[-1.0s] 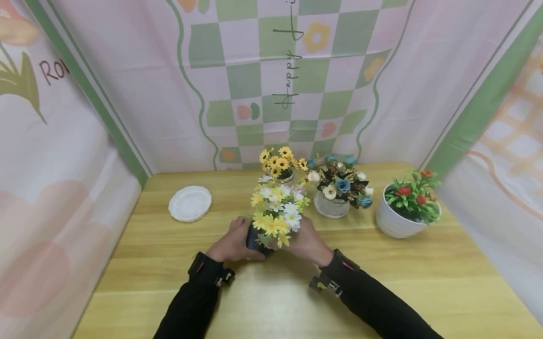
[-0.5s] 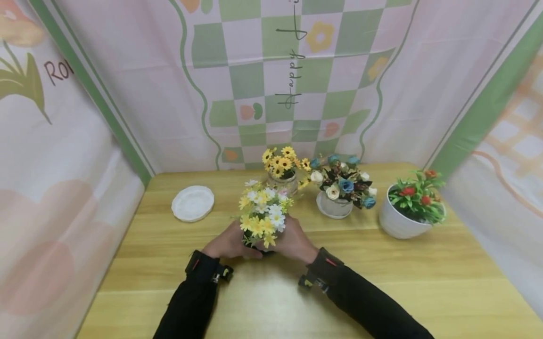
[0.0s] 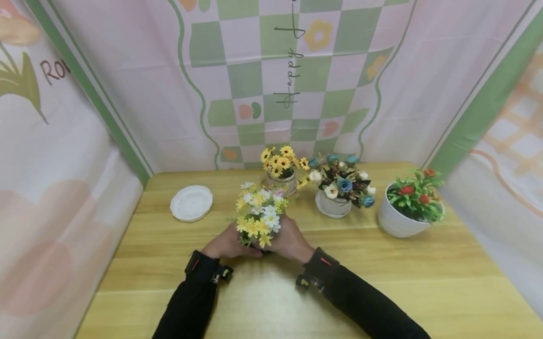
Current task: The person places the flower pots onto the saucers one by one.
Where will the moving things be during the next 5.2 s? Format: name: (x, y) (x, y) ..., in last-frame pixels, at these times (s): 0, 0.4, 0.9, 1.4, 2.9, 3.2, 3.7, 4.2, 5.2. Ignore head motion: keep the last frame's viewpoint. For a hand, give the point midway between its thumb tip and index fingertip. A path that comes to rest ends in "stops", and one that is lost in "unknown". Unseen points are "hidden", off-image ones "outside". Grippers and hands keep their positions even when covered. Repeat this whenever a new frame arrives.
pot of yellow and white daisies: (260, 218) (260, 219) (259, 219) (253, 209) (244, 183) stops
dark saucer: (261, 249) (260, 248) (260, 248) (253, 238) hidden hidden (246, 207) (250, 207) (250, 207)
left hand: (274, 236) (274, 238) (273, 236) (268, 227) (254, 203) (254, 199) (248, 197) (206, 203) (206, 211)
right hand: (269, 226) (268, 228) (270, 234) (266, 225) (261, 193) (263, 191) (269, 192) (305, 215) (407, 214)

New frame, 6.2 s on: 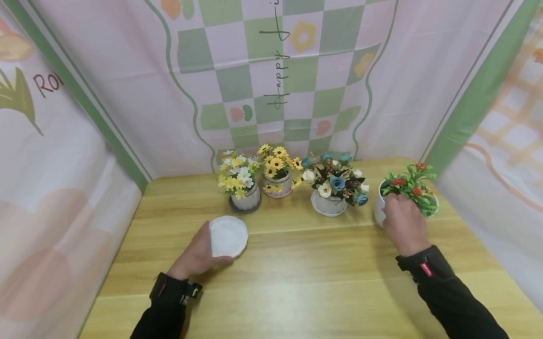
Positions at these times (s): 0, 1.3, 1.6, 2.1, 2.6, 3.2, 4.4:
white saucer: (227, 236) (284, 246) (286, 245) (285, 245) (285, 246) (276, 248) (277, 266)
white pot with red flowers: (406, 199) (405, 210) (404, 217) (384, 231) (356, 237) (309, 230) (280, 231)
left hand: (232, 239) (287, 246) (289, 245) unknown
right hand: (397, 210) (396, 224) (394, 232) (376, 247) (355, 252) (314, 249) (290, 258)

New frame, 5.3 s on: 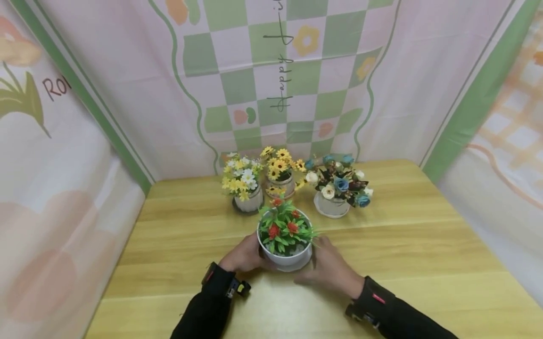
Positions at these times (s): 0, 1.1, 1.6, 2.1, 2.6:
white saucer: (287, 267) (291, 255) (291, 244) (292, 233) hidden
white pot with red flowers: (285, 237) (291, 224) (292, 213) (292, 204) hidden
left hand: (288, 244) (293, 232) (296, 220) (293, 214) unknown
right hand: (308, 255) (310, 234) (310, 225) (312, 217) unknown

